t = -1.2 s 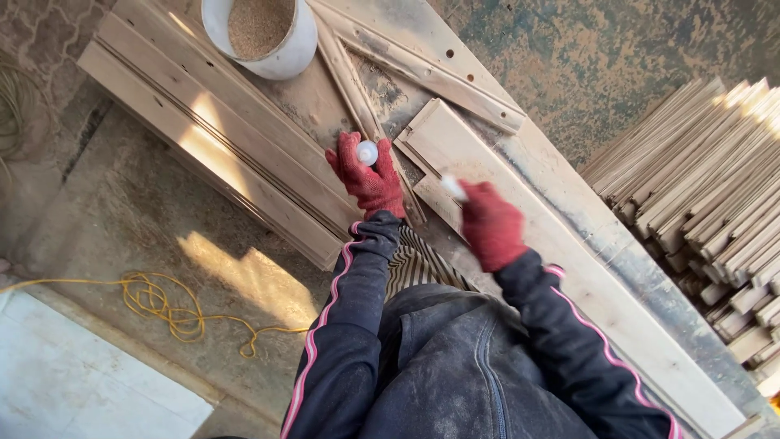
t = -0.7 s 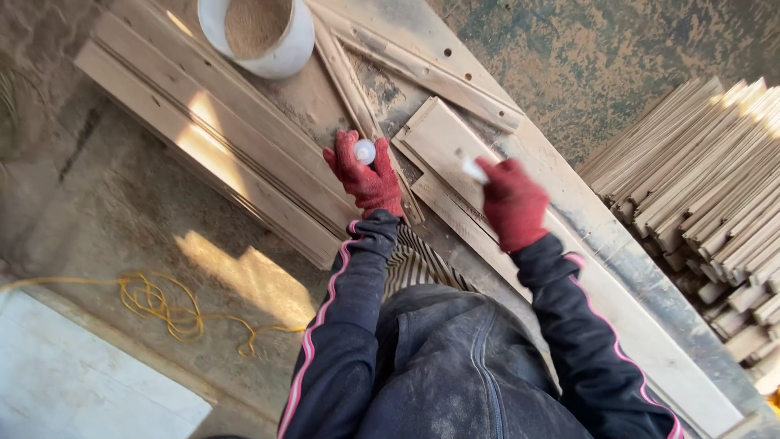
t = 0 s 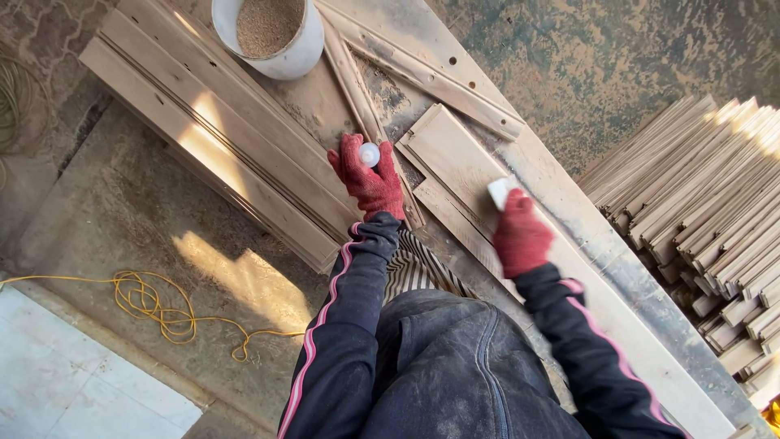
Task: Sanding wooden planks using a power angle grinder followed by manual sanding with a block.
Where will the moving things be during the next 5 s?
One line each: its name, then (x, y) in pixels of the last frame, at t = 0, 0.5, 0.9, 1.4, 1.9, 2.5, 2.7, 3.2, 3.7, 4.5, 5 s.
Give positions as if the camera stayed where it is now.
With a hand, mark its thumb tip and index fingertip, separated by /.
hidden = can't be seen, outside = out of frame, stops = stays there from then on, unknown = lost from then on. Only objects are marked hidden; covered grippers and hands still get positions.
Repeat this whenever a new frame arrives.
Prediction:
small white glue bottle: (368, 155) (364, 152) (366, 152) (365, 149) (368, 148) (367, 148) (366, 149) (368, 148) (367, 143) (415, 143) (409, 140)
flat metal scraper: (503, 194) (487, 190) (491, 169) (462, 199) (518, 221) (494, 209) (467, 194) (452, 185) (438, 157) (480, 201) (483, 222)
left hand: (389, 137)/(355, 135) (386, 136)/(353, 134) (387, 136)/(352, 133) (386, 134)/(351, 130) (389, 134)/(357, 129) (389, 136)/(354, 130) (388, 136)/(354, 131) (391, 134)/(357, 128) (392, 131)/(357, 126) (436, 142)/(409, 117) (434, 139)/(408, 116)
right hand: (512, 212)/(512, 189) (479, 193)/(489, 197) (485, 169)/(504, 172) (459, 197)/(480, 188) (530, 225)/(537, 200) (478, 219)/(497, 210) (450, 207)/(469, 194) (443, 197)/(460, 183) (434, 179)/(449, 161) (468, 215)/(483, 200) (479, 227)/(489, 212)

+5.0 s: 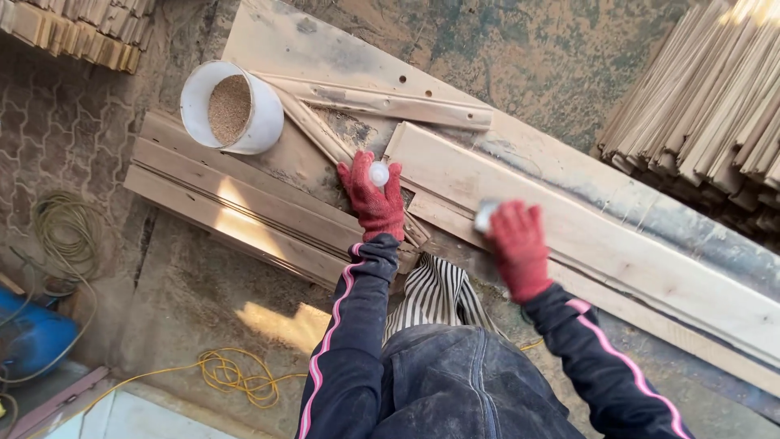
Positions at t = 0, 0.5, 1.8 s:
small white glue bottle: (378, 173) (381, 172) (414, 186)
flat metal scraper: (487, 217) (479, 207) (541, 230)
left hand: (402, 162)/(367, 153) (406, 166)/(372, 156) (405, 196)/(412, 168)
right hand: (487, 223)/(489, 205) (468, 224)/(476, 204) (536, 247)/(545, 229)

